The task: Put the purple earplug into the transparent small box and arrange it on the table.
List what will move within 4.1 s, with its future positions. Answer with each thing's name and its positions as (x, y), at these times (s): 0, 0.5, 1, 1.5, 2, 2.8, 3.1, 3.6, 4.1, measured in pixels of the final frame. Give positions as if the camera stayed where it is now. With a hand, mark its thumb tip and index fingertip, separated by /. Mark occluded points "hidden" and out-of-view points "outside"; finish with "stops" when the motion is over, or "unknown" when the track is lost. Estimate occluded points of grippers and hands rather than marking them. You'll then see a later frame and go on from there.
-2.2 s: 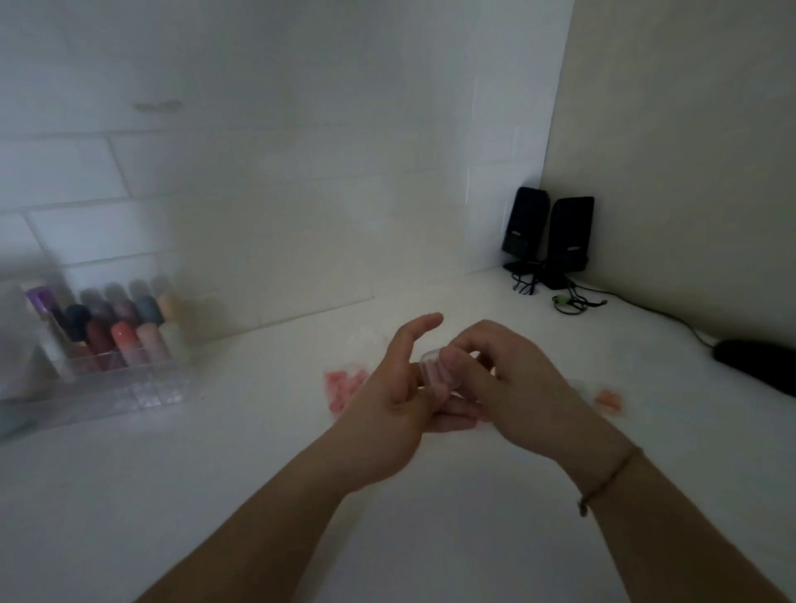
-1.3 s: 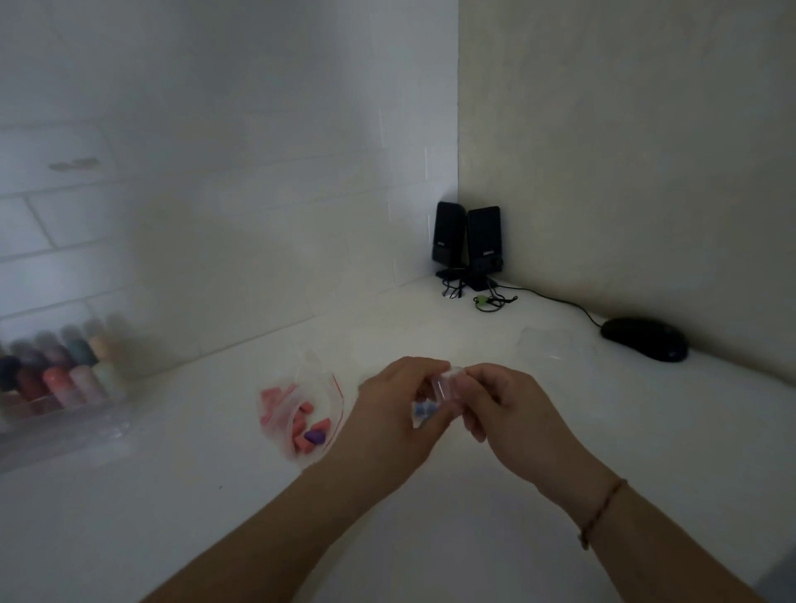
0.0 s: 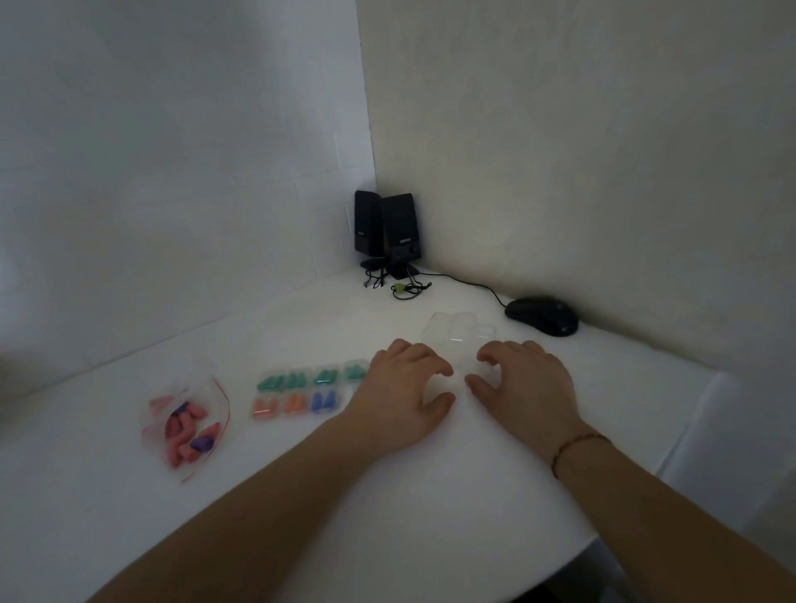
small clear hinged box: hidden (372, 374) (158, 353) (184, 364) (191, 372) (183, 369) (188, 373) (102, 351) (113, 385)
left hand: (453, 396)/(450, 376) (352, 370)/(383, 364) (123, 335)/(196, 332) (160, 364)/(223, 357) (159, 368)/(222, 357) (159, 367)/(211, 348) (165, 374)/(219, 353) (101, 358)/(128, 330) (112, 366)/(128, 359)
right hand: (466, 369)/(477, 350) (353, 378)/(362, 352) (161, 363)/(169, 332) (192, 360)/(199, 353) (201, 370)/(217, 374) (194, 371)/(206, 366) (201, 366)/(213, 368) (193, 388)/(198, 388) (185, 444)/(205, 451)

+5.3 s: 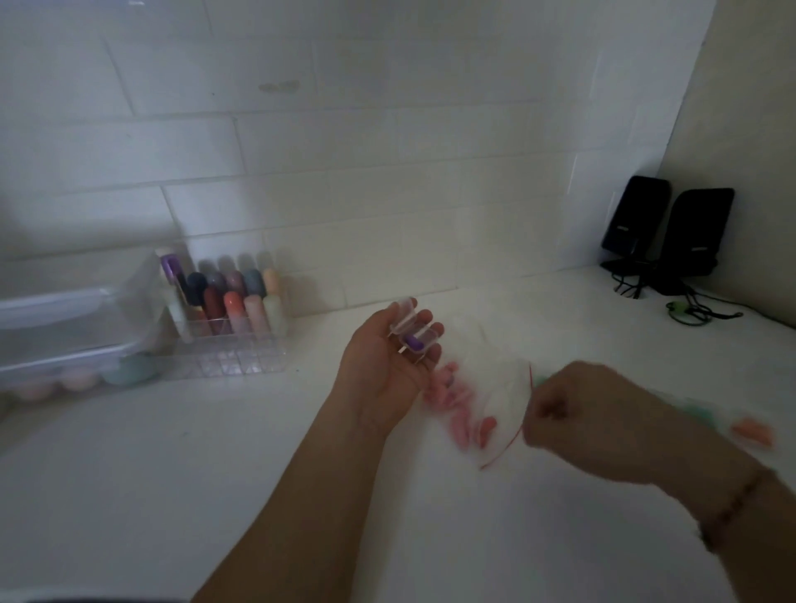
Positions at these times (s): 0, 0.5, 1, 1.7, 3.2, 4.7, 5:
small clear hinged box: (414, 331) (403, 339) (404, 341) (414, 343) (484, 361) (763, 460) (719, 452)
purple earplug: (415, 343) (405, 348) (406, 351) (415, 353) (479, 372) (757, 459) (715, 451)
purple earplug: hidden hidden hidden hidden (493, 369) (768, 460) (724, 453)
clear zip bag of earplugs: (475, 405) (466, 395) (459, 398) (472, 407) (496, 420) stops
left hand: (409, 307)/(423, 303) (397, 316)/(408, 317) (398, 320)/(408, 321) (407, 319)/(422, 319) (471, 325)/(507, 332) (774, 552)/(716, 455) (758, 545)/(692, 466)
right hand: (518, 418)/(533, 439) (449, 407)/(437, 375) (442, 400)/(432, 385) (471, 420)/(469, 427) (513, 364)/(499, 355) (777, 447)/(762, 439) (744, 441)/(742, 428)

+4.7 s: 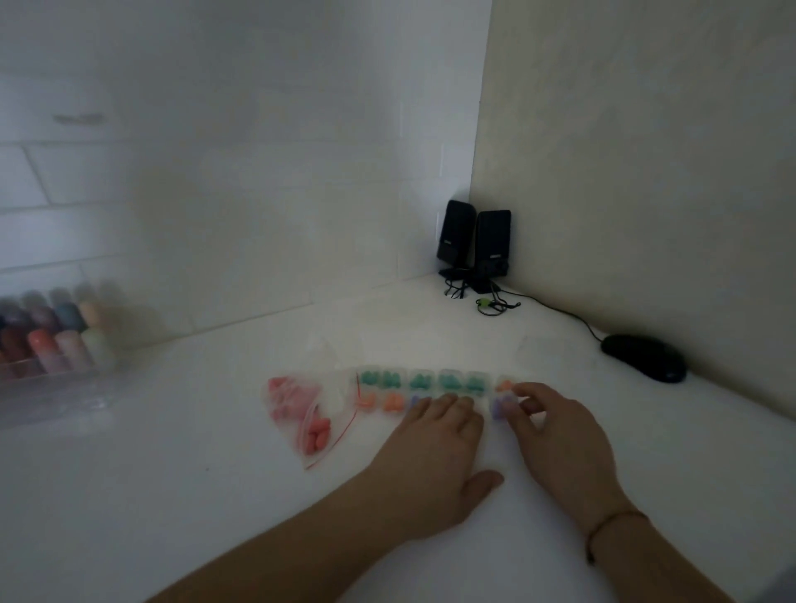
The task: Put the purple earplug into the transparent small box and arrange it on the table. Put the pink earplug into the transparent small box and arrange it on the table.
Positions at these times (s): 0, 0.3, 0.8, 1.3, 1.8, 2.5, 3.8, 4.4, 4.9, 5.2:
small clear hinged box: (502, 407) (483, 408) stops
small clear hinged box: hidden hidden hidden hidden (610, 376) (419, 383) (271, 395) (261, 409) (269, 422) (234, 360)
purple earplug: (498, 407) (479, 407) stops
purple earplug: (506, 407) (487, 408) stops
left hand: (494, 469)/(475, 409) (488, 467)/(461, 421) (499, 461)/(476, 421) (573, 384)/(556, 363) (583, 367)/(577, 360) (424, 387)/(441, 373) (244, 402)/(275, 368) (246, 407)/(284, 388) (273, 450)/(291, 390) (240, 339)/(257, 329)
right hand: (503, 396)/(501, 392) (490, 395)/(496, 387) (521, 390)/(523, 377) (593, 395)/(588, 359) (601, 378)/(608, 361) (423, 385)/(421, 363) (267, 404)/(256, 381) (278, 404)/(276, 394) (326, 365)/(327, 382) (318, 426)/(317, 418)

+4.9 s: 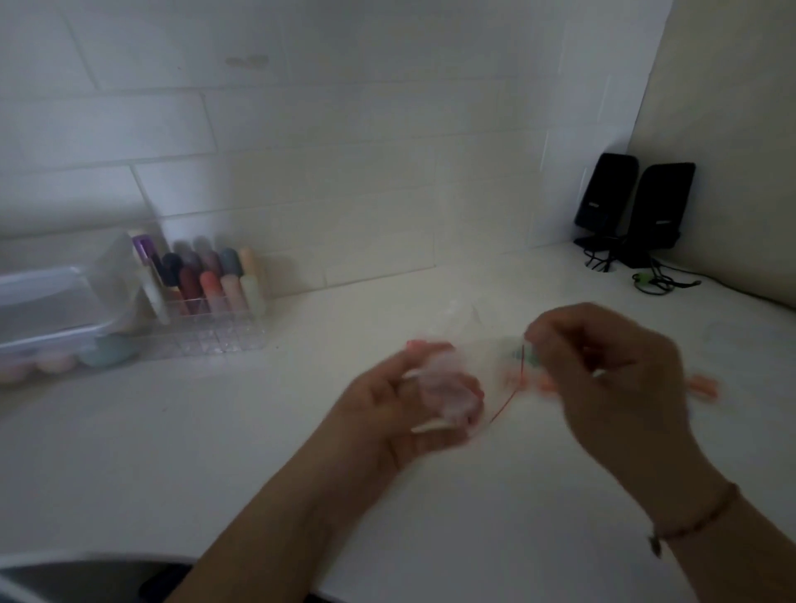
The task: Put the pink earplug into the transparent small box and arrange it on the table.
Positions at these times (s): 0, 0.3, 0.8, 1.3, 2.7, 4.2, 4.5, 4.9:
small clear hinged box: (448, 387) (391, 316) (416, 338) (449, 349) (431, 339) (511, 357) (580, 353) (728, 416)
pink earplug: hidden (476, 405) (509, 370) (468, 342) (427, 351) (504, 357) (572, 353) (722, 414)
pink earplug: hidden hidden hidden hidden hidden hidden (590, 352) (737, 418)
left hand: (462, 420)/(465, 355) (398, 294)/(413, 285) (425, 305)/(443, 304) (445, 307)/(469, 309) (426, 300)/(446, 303) (517, 366)/(513, 310) (586, 375)/(574, 317) (688, 408)/(720, 358)
right hand: (530, 331)/(523, 350) (485, 398)/(480, 389) (495, 364)/(518, 375) (457, 349)/(451, 324) (478, 393)/(509, 394) (505, 337)/(510, 326) (587, 339)/(597, 335) (746, 399)/(737, 388)

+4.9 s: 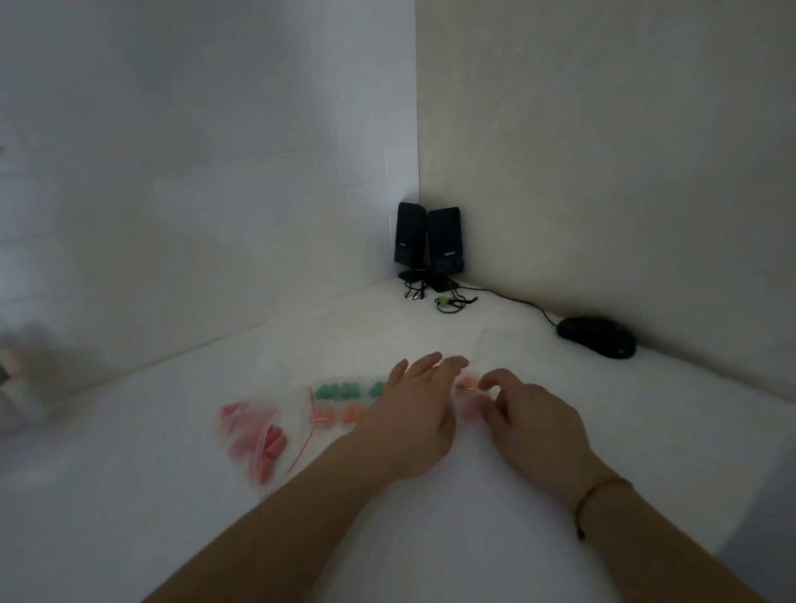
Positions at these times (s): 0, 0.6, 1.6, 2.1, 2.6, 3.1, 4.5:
small clear hinged box: hidden hidden (259, 331) (262, 365) (210, 371) (224, 378) (246, 392)
pink earplug: hidden hidden hidden hidden hidden (298, 429) (240, 404)
left hand: (443, 408)/(463, 362) (483, 398)/(481, 377) (204, 312)/(242, 319) (222, 369)/(247, 360) (206, 368)/(214, 361) (194, 367)/(228, 364) (228, 376)/(245, 369)
right hand: (479, 391)/(479, 382) (534, 377)/(528, 345) (249, 336)/(236, 324) (249, 358)/(246, 361) (254, 433)/(261, 425) (269, 412)/(277, 419) (248, 440)/(261, 441)

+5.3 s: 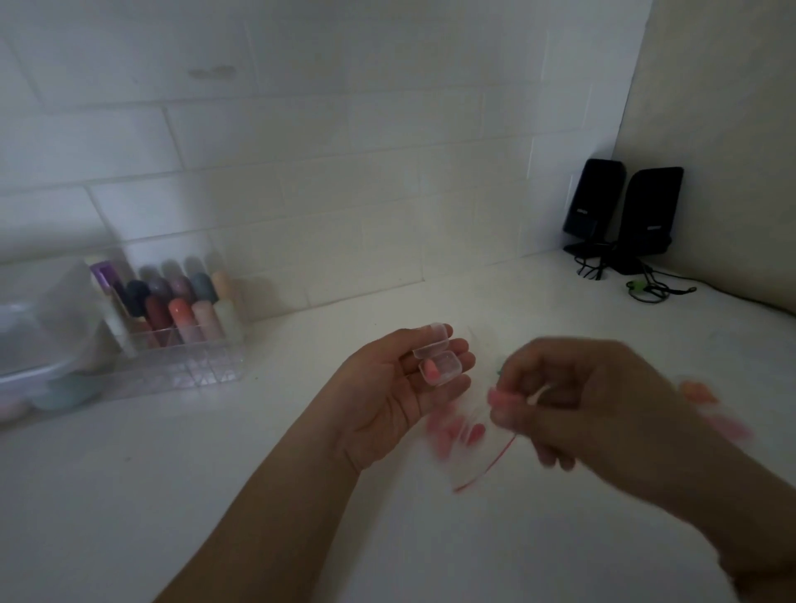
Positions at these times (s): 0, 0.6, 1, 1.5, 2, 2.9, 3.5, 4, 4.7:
small clear hinged box: (437, 358) (462, 373) (462, 373) (590, 318) (517, 435) (522, 439) (522, 439) (522, 439) hidden
small clear hinged box: hidden hidden hidden hidden hidden hidden outside (505, 301) (454, 349)
pink earplug: (432, 370) (455, 384) (456, 374) (580, 319) (513, 435) (517, 438) (517, 438) (517, 438) hidden
pink earplug: (501, 399) (469, 385) (469, 371) (598, 317) (569, 369) (530, 441) (530, 441) (530, 441) hidden
clear zip bag of earplugs: (463, 433) (463, 433) (463, 433) (458, 416) (455, 406) (442, 405) (442, 405) hidden hidden
left hand: (442, 337)/(457, 337) (467, 343)/(487, 353) (476, 384)/(485, 340) (529, 441)/(519, 316) (450, 436)/(483, 358) outside/(794, 367) outside (474, 276)/(538, 293) (432, 332)/(461, 338)
right hand: (488, 414)/(500, 406) (464, 377)/(453, 373) (501, 349)/(510, 358) (597, 308)/(592, 298) (522, 420)/(550, 437) outside outside (530, 311)/(522, 285) (472, 353)/(469, 341)

